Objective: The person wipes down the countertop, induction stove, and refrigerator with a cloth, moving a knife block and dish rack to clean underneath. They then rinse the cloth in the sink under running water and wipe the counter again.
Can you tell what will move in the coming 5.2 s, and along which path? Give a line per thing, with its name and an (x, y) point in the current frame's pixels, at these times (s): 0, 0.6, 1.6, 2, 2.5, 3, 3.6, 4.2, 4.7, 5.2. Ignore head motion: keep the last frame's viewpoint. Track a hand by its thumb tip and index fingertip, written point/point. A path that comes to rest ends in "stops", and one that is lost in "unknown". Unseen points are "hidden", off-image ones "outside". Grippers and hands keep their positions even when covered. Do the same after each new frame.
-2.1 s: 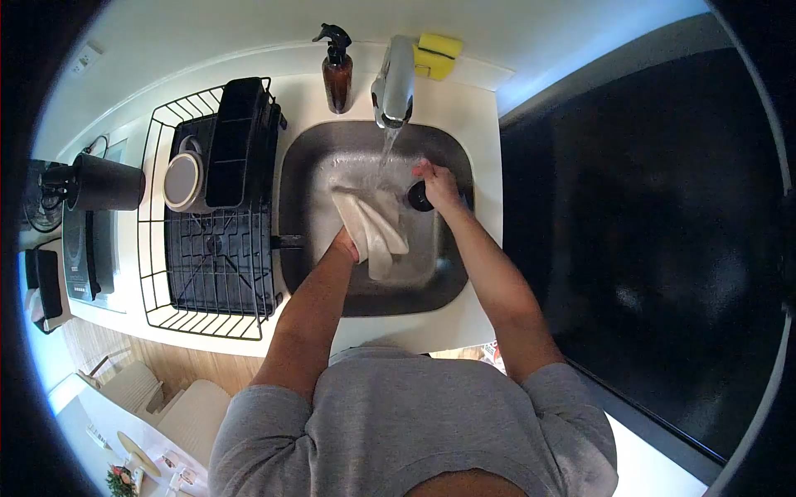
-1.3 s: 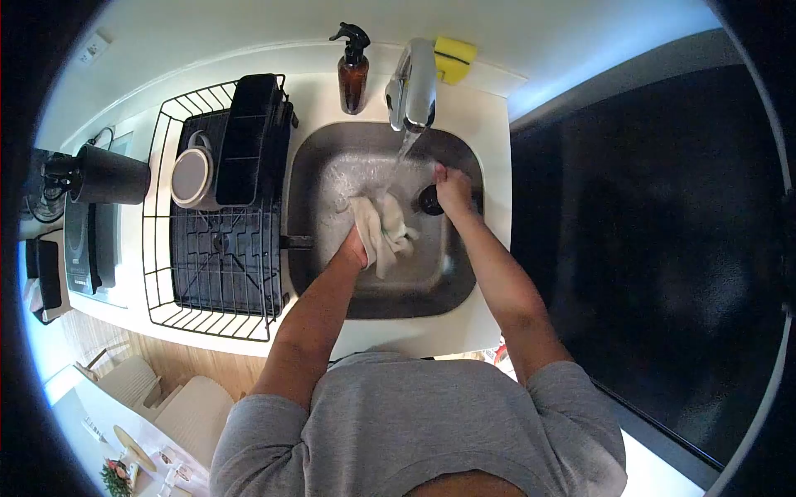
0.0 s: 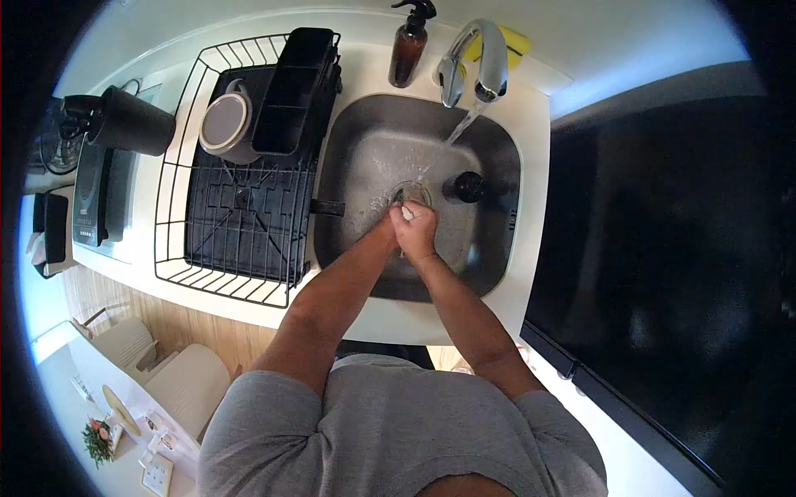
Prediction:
white cleaning cloth: (405, 214) (404, 230) (421, 206) (427, 217) (416, 206) (406, 219) (414, 231) (423, 243) (420, 236) (399, 242)
left hand: (420, 210)/(430, 214) (395, 207)/(403, 208) (414, 180)/(427, 188) (421, 187)/(435, 194) (410, 180)/(424, 184) (421, 205)/(431, 209) (439, 215)/(415, 180) (422, 210)/(436, 214) (418, 192)/(415, 186) (417, 213)/(428, 214)
right hand: (405, 201)/(409, 205) (401, 214)/(405, 220) (477, 156)/(483, 161) (485, 152)/(491, 156) (431, 203)/(437, 186) (410, 207)/(413, 210) (432, 218)/(431, 221) (421, 200)/(427, 213) (428, 214)/(429, 212) (419, 226)/(417, 228)

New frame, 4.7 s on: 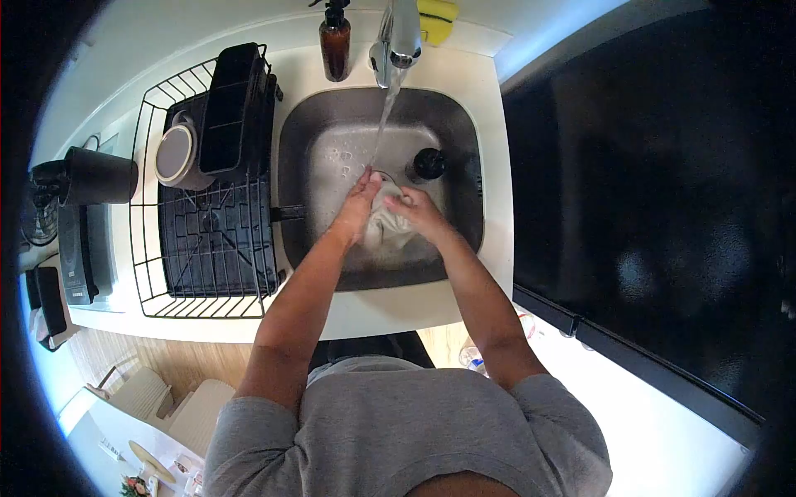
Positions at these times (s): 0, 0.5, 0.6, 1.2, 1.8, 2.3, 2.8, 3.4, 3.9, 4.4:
white cleaning cloth: (387, 221) (368, 232) (382, 215) (383, 228) (399, 210) (371, 224) (406, 213) (369, 232) (415, 207) (391, 213)
left hand: (375, 178)/(373, 174) (383, 200)/(395, 199) (389, 201)/(401, 200) (389, 185)/(363, 173) (375, 190)/(387, 192) (392, 205)/(401, 200) (395, 207)/(391, 184) (402, 204)/(400, 196) (386, 193)/(388, 188) (381, 199)/(387, 200)
right hand: (389, 198)/(391, 196) (380, 210)/(379, 213) (382, 201)/(389, 203) (390, 187)/(394, 176) (406, 203)/(408, 197) (361, 212)/(373, 217) (419, 198)/(418, 199) (367, 218)/(376, 223) (429, 196)/(425, 188) (383, 185)/(390, 190)

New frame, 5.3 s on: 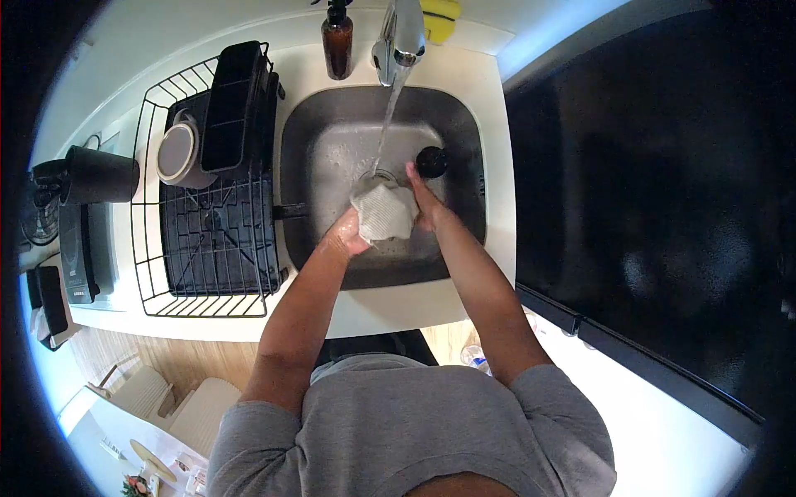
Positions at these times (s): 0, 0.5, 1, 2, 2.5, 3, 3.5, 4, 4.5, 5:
white cleaning cloth: (384, 211) (379, 207) (371, 209) (382, 169) (386, 168) (376, 167) (377, 166) (377, 166) (379, 162) (373, 146)
left hand: (378, 193)/(398, 196) (366, 193)/(380, 190) (374, 193)/(386, 191) (400, 137)/(401, 135) (403, 137)/(402, 133) (391, 139)/(382, 139) (380, 137)/(383, 136) (386, 137)/(388, 136) (404, 127)/(400, 129) (347, 113)/(357, 109)
right hand: (403, 168)/(389, 181) (367, 202)/(374, 203) (362, 197)/(370, 195) (378, 135)/(374, 134) (403, 233)/(399, 221) (721, 429)/(757, 356) unknown

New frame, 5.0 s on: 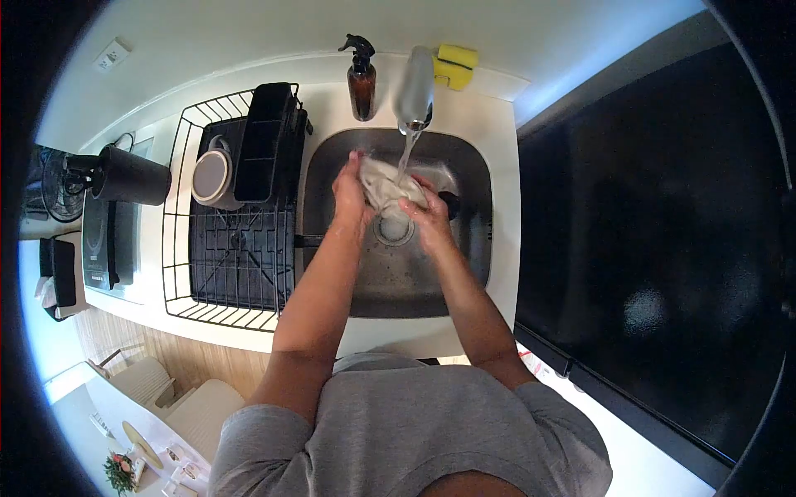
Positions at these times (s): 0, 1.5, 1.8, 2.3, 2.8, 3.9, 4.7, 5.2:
white cleaning cloth: (389, 189) (393, 221) (395, 237) (371, 233) (381, 224) (373, 222) (404, 203) (405, 205)
left hand: (368, 156)/(378, 152) (394, 206)/(409, 211) (392, 209)/(406, 212) (385, 214)/(399, 213) (387, 208)/(398, 211) (380, 206)/(376, 199) (426, 174)/(432, 164) (417, 165)/(426, 151)
right hand: (398, 201)/(402, 187) (388, 207)/(395, 213) (395, 203)/(399, 205) (367, 228)/(374, 225) (377, 218)/(387, 217) (374, 170)/(380, 183) (391, 146)/(387, 160) (372, 175)/(363, 173)

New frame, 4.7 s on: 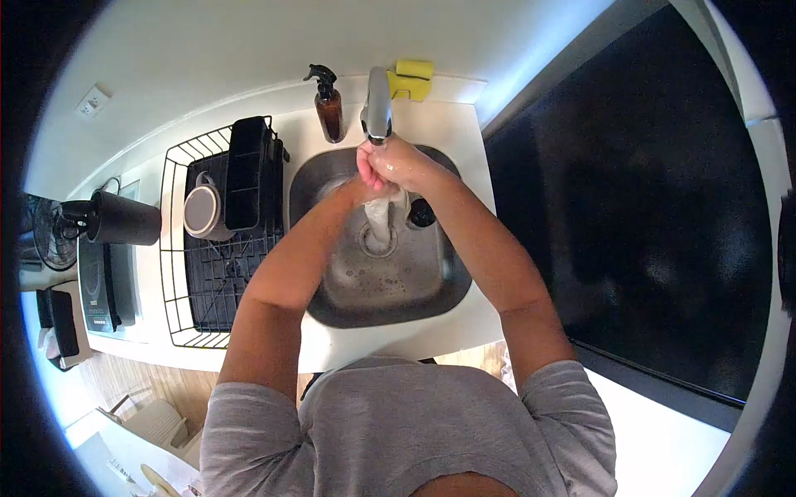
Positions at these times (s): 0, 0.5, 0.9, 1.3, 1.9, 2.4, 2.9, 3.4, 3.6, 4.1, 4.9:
white cleaning cloth: (382, 214) (384, 216) (379, 208) (359, 202) (376, 199) (379, 213) (359, 201) (379, 196) (368, 190) (367, 179) (381, 192)
left hand: (399, 184)/(403, 174) (390, 177)/(397, 163) (397, 172)/(401, 162) (372, 166)/(376, 161) (374, 197)/(368, 140) (378, 172)/(376, 170) (353, 171)/(349, 162) (377, 171)/(376, 140) (358, 153)/(361, 125) (363, 173)/(375, 178) (380, 167)/(381, 157)
right hand: (362, 163)/(360, 176) (347, 191)/(339, 190) (389, 168)/(384, 157) (383, 189)/(382, 182) (364, 171)/(369, 166) (375, 191)/(374, 180) (372, 192)/(373, 171) (379, 168)/(374, 160) (380, 186)/(377, 184) (352, 165)/(360, 175) (379, 162)/(378, 158)

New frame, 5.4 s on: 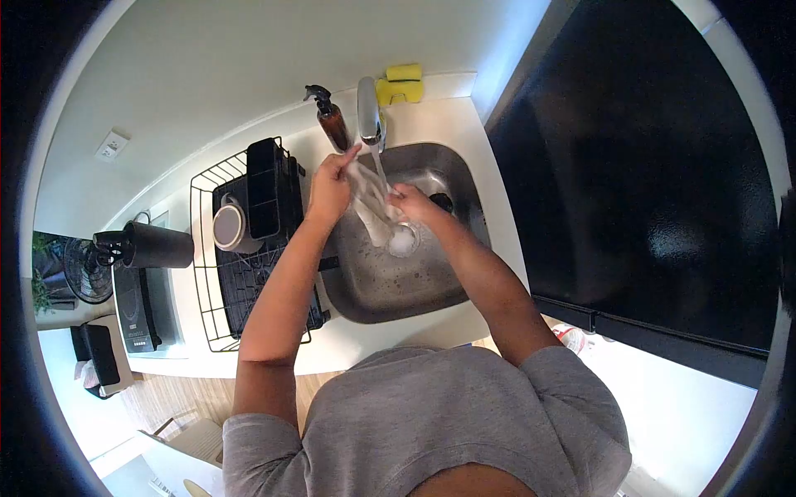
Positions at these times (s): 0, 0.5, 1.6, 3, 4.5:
left hand: (344, 174)/(355, 148) (360, 209)/(366, 188) (363, 187)/(381, 183) (379, 197)/(392, 199) (366, 195)/(377, 194)
right hand: (384, 195)/(385, 198) (384, 172)/(383, 172) (385, 176)/(380, 182) (370, 199)/(378, 198) (364, 194)/(371, 193)

